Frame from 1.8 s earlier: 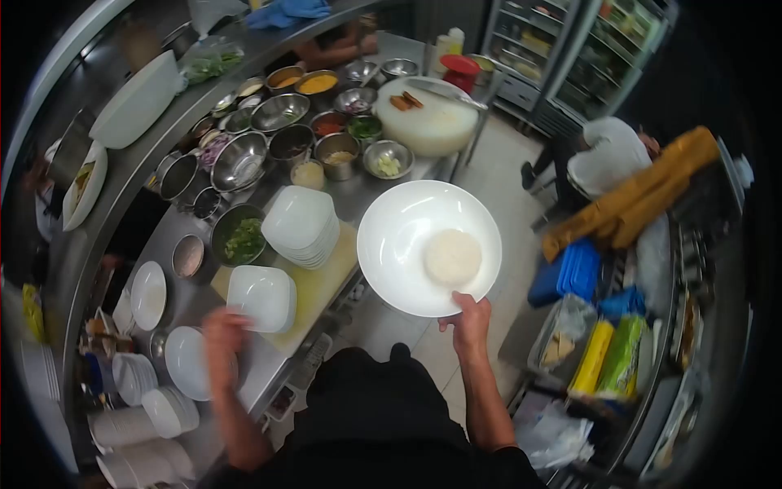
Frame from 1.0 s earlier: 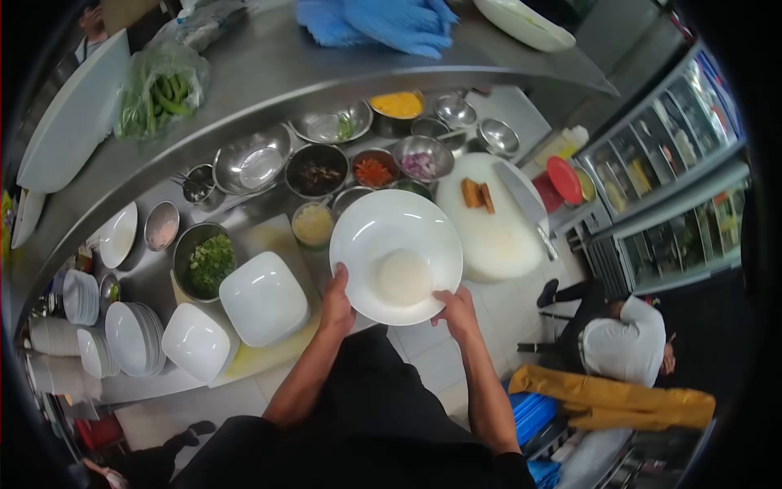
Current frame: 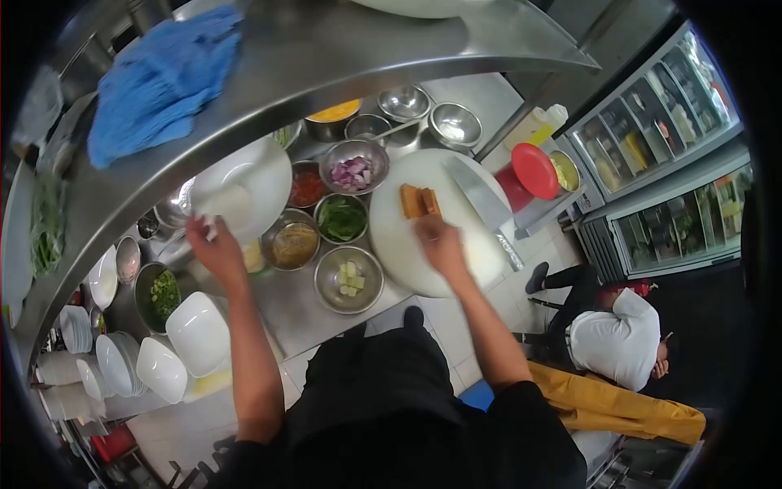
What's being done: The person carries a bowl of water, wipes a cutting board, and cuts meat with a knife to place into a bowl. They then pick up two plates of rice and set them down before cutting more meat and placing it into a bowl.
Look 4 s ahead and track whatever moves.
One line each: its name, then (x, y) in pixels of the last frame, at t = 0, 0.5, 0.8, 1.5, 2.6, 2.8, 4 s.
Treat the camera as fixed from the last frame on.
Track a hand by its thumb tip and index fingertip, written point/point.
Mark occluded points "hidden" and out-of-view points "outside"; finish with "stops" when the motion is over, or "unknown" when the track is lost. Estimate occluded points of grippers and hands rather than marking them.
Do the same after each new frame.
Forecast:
large steel chef's knife: (486, 207) (490, 196) (508, 228) (504, 282) (463, 261) (499, 261) (525, 257)
browned piece of pork: (412, 202) (418, 204) (430, 226) (457, 261) (456, 260) (458, 260) (460, 265)
left hand: (218, 215)/(195, 209) (415, 217)/(428, 176) (434, 257)/(421, 220) (458, 271)/(457, 252) (452, 276)/(451, 262) (461, 270)/(457, 250) (448, 273)/(485, 241)
right hand: (421, 226)/(421, 222) (510, 228)/(512, 209) (528, 248)/(525, 252) (530, 301)/(537, 296) (488, 281)/(490, 279) (522, 282)/(527, 281) (539, 272)/(542, 273)

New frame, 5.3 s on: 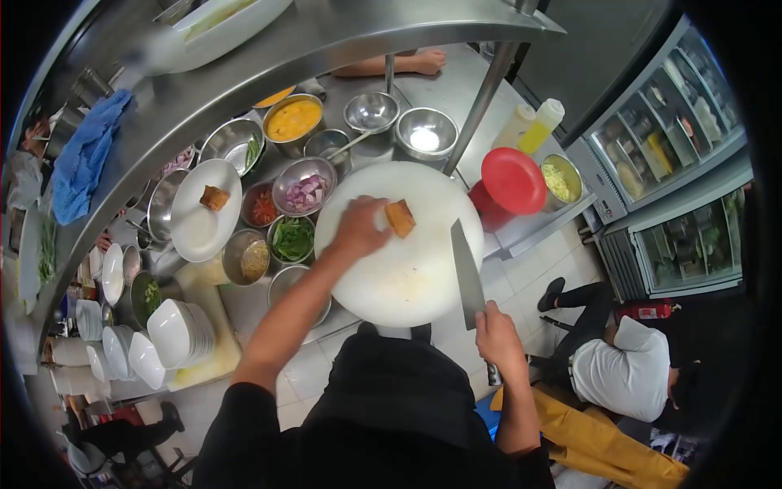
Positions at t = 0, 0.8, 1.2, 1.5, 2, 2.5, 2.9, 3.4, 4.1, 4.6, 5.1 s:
large steel chef's knife: (472, 291) (461, 299) (450, 302) (432, 325) (407, 296) (391, 293) (436, 321) (400, 285) (431, 235) stops
browned piece of pork: (400, 219) (413, 293) (396, 296) (393, 301) (391, 301) (394, 296) (398, 296) (401, 296) (409, 295) (410, 294) (388, 296)
left hand: (386, 228)/(387, 200) (416, 301)/(409, 281) (395, 312)/(390, 282) (391, 313)/(389, 290) (388, 311)/(384, 297) (386, 313)/(382, 300) (401, 304)/(395, 286) (413, 306)/(400, 289) (418, 297)/(416, 286) (405, 293)/(385, 262) (306, 350)/(283, 336)
right hand: (478, 313)/(485, 316) (485, 318)/(490, 324) (474, 325)/(481, 329) (458, 351)/(468, 351) (429, 327)/(435, 323) (411, 326)/(416, 322) (456, 345)/(465, 343) (428, 327)/(426, 314) (430, 279)/(440, 261) (427, 292)/(430, 263) (381, 303)/(382, 263)

